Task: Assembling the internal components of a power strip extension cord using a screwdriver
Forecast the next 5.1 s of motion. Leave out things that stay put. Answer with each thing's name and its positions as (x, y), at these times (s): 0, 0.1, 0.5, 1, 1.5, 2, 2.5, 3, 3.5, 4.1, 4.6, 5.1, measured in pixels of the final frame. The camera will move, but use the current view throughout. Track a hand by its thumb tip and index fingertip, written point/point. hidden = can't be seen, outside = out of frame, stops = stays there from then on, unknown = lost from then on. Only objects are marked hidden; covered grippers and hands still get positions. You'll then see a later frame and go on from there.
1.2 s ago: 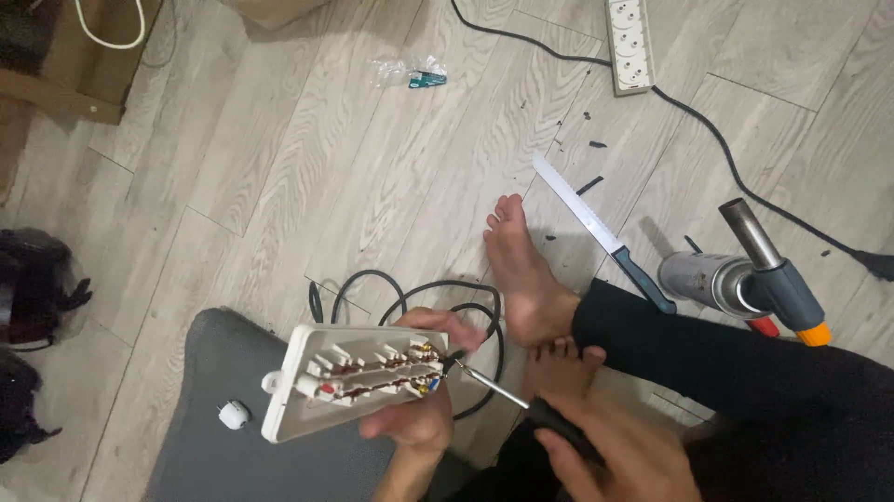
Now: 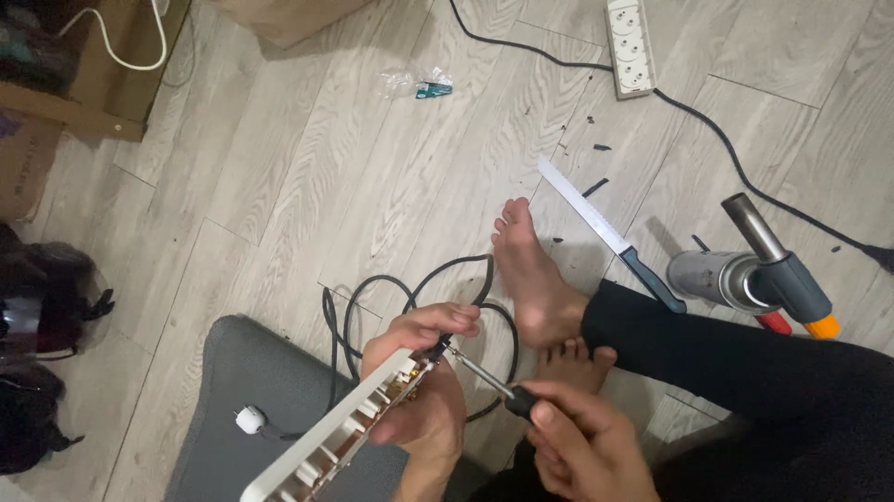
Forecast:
opened white power strip with black cord: (339, 435) (338, 428) (329, 420) (316, 386) (322, 373) (336, 436) (373, 430) (368, 424) (336, 408) (335, 409) (337, 418) (395, 433)
black-handled screwdriver: (514, 397) (513, 393) (506, 397) (503, 390) (497, 391) (496, 416) (507, 405) (517, 393) (508, 400) (502, 412) (517, 414) (511, 425)
left hand: (374, 440)/(437, 341) (372, 433)/(434, 340) (366, 423)/(433, 335) (351, 387)/(423, 322) (359, 373)/(428, 318) (355, 444)/(438, 353) (390, 439)/(439, 344) (388, 442)/(442, 344) (364, 418)/(433, 339) (365, 416)/(442, 343) (367, 426)/(455, 352) (406, 458)/(465, 355)
right hand: (537, 406)/(506, 393) (534, 408)/(514, 390) (532, 394)/(491, 406) (523, 395)/(496, 389) (502, 412)/(502, 375) (513, 417)/(478, 429) (504, 419)/(496, 397) (517, 410)/(520, 390) (505, 425)/(507, 396) (511, 413)/(494, 452) (527, 416)/(540, 433) (522, 440)/(524, 432)

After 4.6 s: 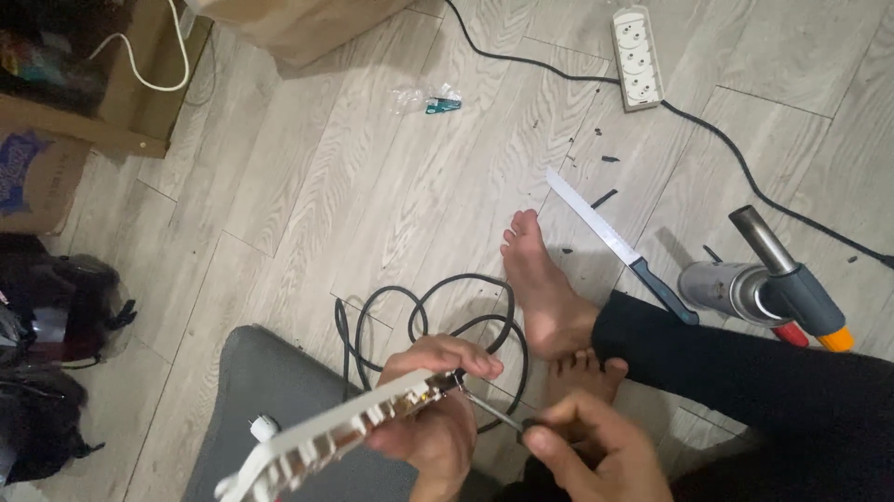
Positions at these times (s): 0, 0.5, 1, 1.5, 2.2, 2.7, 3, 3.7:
opened white power strip with black cord: (342, 432) (397, 448) (349, 436) (341, 405) (359, 406) (364, 385) (354, 392) (353, 413)
left hand: (371, 441)/(457, 367) (407, 473)/(467, 371) (376, 457)/(453, 368) (366, 413)/(450, 355) (390, 417)/(467, 361) (397, 396)/(462, 351) (385, 398)/(454, 348) (383, 419)/(458, 358)
right hand: (533, 430)/(546, 448) (528, 454)/(531, 446) (522, 440)/(497, 432) (509, 439)/(505, 413) (521, 418)/(500, 412) (521, 424)/(514, 387) (519, 429)/(509, 399) (512, 441)/(492, 398)

